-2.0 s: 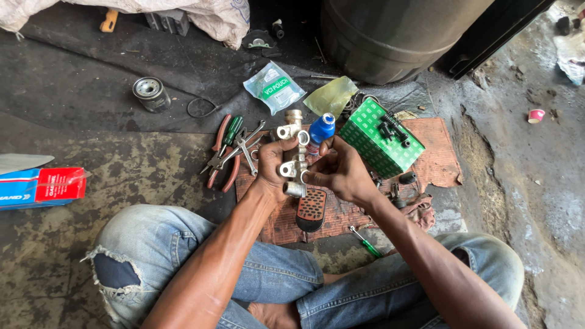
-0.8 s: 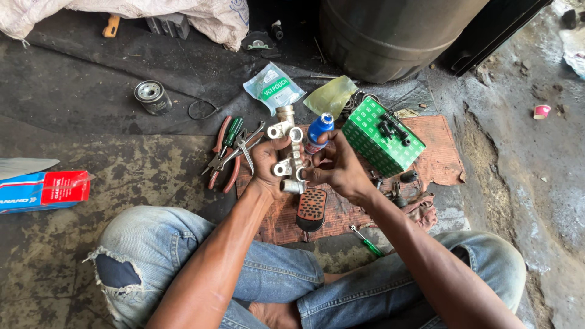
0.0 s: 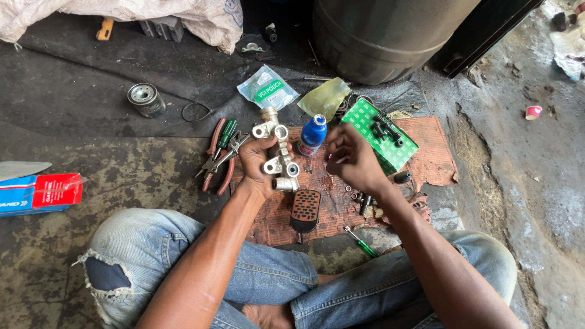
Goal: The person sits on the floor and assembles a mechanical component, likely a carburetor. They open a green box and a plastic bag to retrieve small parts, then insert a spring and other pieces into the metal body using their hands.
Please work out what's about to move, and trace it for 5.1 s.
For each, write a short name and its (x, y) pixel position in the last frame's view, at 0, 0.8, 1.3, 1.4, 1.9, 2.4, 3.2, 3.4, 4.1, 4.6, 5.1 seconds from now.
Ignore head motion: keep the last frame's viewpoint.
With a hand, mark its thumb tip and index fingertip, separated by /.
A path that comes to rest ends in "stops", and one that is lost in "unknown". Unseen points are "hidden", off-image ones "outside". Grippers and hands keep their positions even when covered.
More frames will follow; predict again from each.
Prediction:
black rubber grommet: (399, 143) (399, 143) (399, 143) (399, 143) (399, 142) (400, 142) (343, 158) (337, 156) (335, 159) stops
right hand: (331, 168)/(329, 143) (321, 177)/(286, 171) (322, 188)/(293, 169) (327, 180)/(301, 173) (362, 155)/(358, 146) (398, 143)/(409, 142) (338, 161)/(341, 154) (346, 161)/(344, 147) (353, 167)/(333, 154) (342, 167)/(334, 159) (334, 157)/(346, 167)

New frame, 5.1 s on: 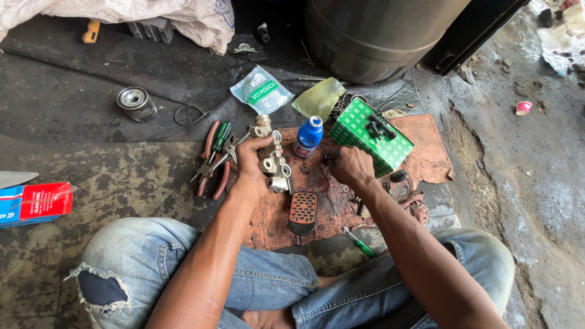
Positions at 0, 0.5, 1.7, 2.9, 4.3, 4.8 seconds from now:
silver metal cylinder body: (273, 155) (274, 155) (277, 158) (288, 178) (290, 183) (288, 187)
black rubber grommet: (328, 158) hidden hidden hidden (300, 173) (296, 176)
left hand: (269, 136)/(273, 136) (271, 136)/(276, 137) (261, 123)/(280, 138) (282, 139)/(300, 152) (287, 159)/(306, 164) (284, 163)/(303, 162)
right hand: (330, 158)/(342, 168) (339, 160)/(342, 169) (337, 153)/(338, 152) (303, 169)/(300, 162) (305, 171)/(321, 139) (303, 171)/(320, 136)

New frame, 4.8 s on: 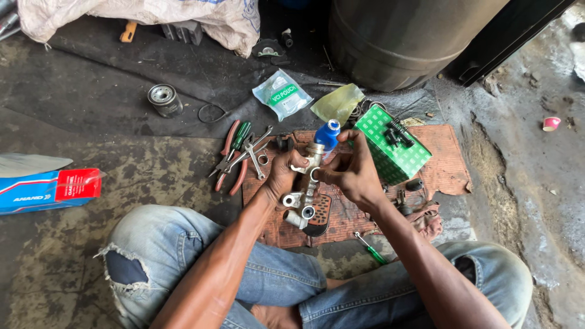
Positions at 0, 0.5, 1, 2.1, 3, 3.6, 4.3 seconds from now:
silver metal cylinder body: (305, 186) (307, 173) (309, 169) (300, 171) (305, 176) (305, 171) (297, 175)
black rubber grommet: (315, 175) (314, 161) (317, 158) (307, 147) hidden hidden (304, 157)
left hand: (302, 162)/(321, 162) (300, 148)/(317, 154) (300, 158)/(315, 151) (289, 128)/(307, 143) (298, 137)/(304, 148) (304, 140)/(302, 139) (292, 137)/(301, 146)
right hand: (321, 171)/(339, 137) (324, 162)/(336, 141) (323, 161)/(333, 144) (342, 162)/(337, 138) (335, 184)/(314, 159) (328, 186)/(313, 157) (345, 172)/(312, 160)

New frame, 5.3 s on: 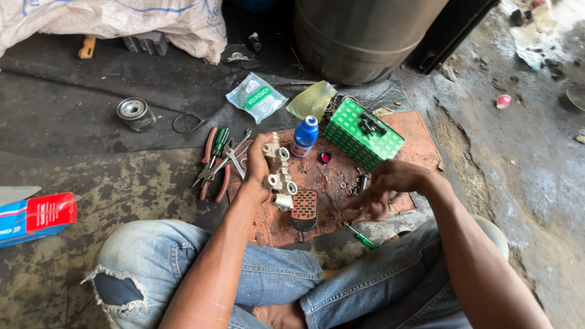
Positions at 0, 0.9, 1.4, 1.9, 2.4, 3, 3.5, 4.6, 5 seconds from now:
silver metal cylinder body: (279, 172) (292, 188) (284, 170) (284, 159) (281, 169) (289, 172) (290, 174) (283, 165) (278, 161)
dirty reddish rag: (370, 199) (311, 175) (319, 174) (301, 201) (325, 159) (299, 174) (302, 176) (351, 175) (357, 174)
black rubber grommet: (284, 154) (288, 153) (289, 153) (288, 152) (288, 151) hidden hidden (281, 141) hidden
left hand: (270, 135)/(280, 148) (305, 151)/(315, 160) (276, 136)/(285, 138) (286, 140)/(284, 135) (274, 134)/(283, 143) (289, 144)/(300, 157) (299, 156)/(297, 148) (259, 126)/(284, 139) (263, 129)/(280, 141)
right hand: (373, 192)/(378, 189) (317, 171)/(312, 164) (329, 179)/(325, 176) (305, 181)/(305, 181) (330, 150)/(326, 145) (309, 177)/(300, 153) (312, 184)/(303, 171) (355, 168)/(351, 164) (357, 165)/(365, 165)

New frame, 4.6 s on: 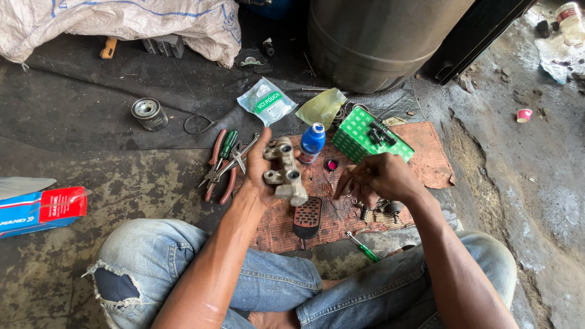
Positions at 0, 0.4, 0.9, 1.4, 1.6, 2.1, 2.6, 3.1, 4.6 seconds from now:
silver metal cylinder body: (286, 172) (282, 167) (283, 166) (271, 157) (271, 159) (270, 166) (275, 162) (274, 172) (287, 187)
dirty reddish rag: (355, 185) (361, 186) (382, 201) (402, 221) (398, 214) stops
small black piston: (376, 137) (376, 137) (376, 137) (376, 137) (376, 137) (376, 137) (376, 137) (374, 133) (319, 161)
left hand: (263, 132)/(288, 146) (268, 136)/(285, 148) (267, 137)/(284, 149) (251, 128)/(276, 135) (279, 138)/(283, 143) (289, 160)/(279, 154) (293, 157)/(286, 151) (271, 130)/(285, 160) (306, 158)/(307, 174)
right hand: (359, 178)/(356, 173) (361, 175)/(369, 175) (370, 178)/(375, 178) (391, 203)/(401, 202) (389, 198)/(400, 198) (364, 156)/(382, 158) (379, 143)/(386, 137) (378, 144)/(383, 146) (391, 116)/(392, 112)

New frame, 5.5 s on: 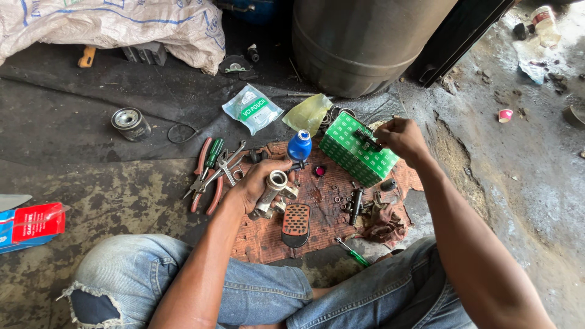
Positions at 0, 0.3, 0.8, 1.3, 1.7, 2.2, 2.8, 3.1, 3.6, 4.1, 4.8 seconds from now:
silver metal cylinder body: (272, 194) (272, 192) (272, 192) (274, 194) (277, 193) (277, 194) (285, 197) (272, 193) stops
small metal retainer ring: hidden (363, 134) (322, 161) (314, 163) (313, 162) (313, 164) hidden hidden hidden hidden hidden
right hand: (375, 134)/(378, 135) (370, 137)/(368, 131) (335, 166)/(326, 153) (324, 165)/(316, 158) (317, 166)/(315, 157) (317, 174)/(312, 159) (317, 176)/(313, 164) (362, 142)/(362, 129) (376, 137)/(382, 132) (375, 133)/(379, 130) (381, 130)/(380, 124)

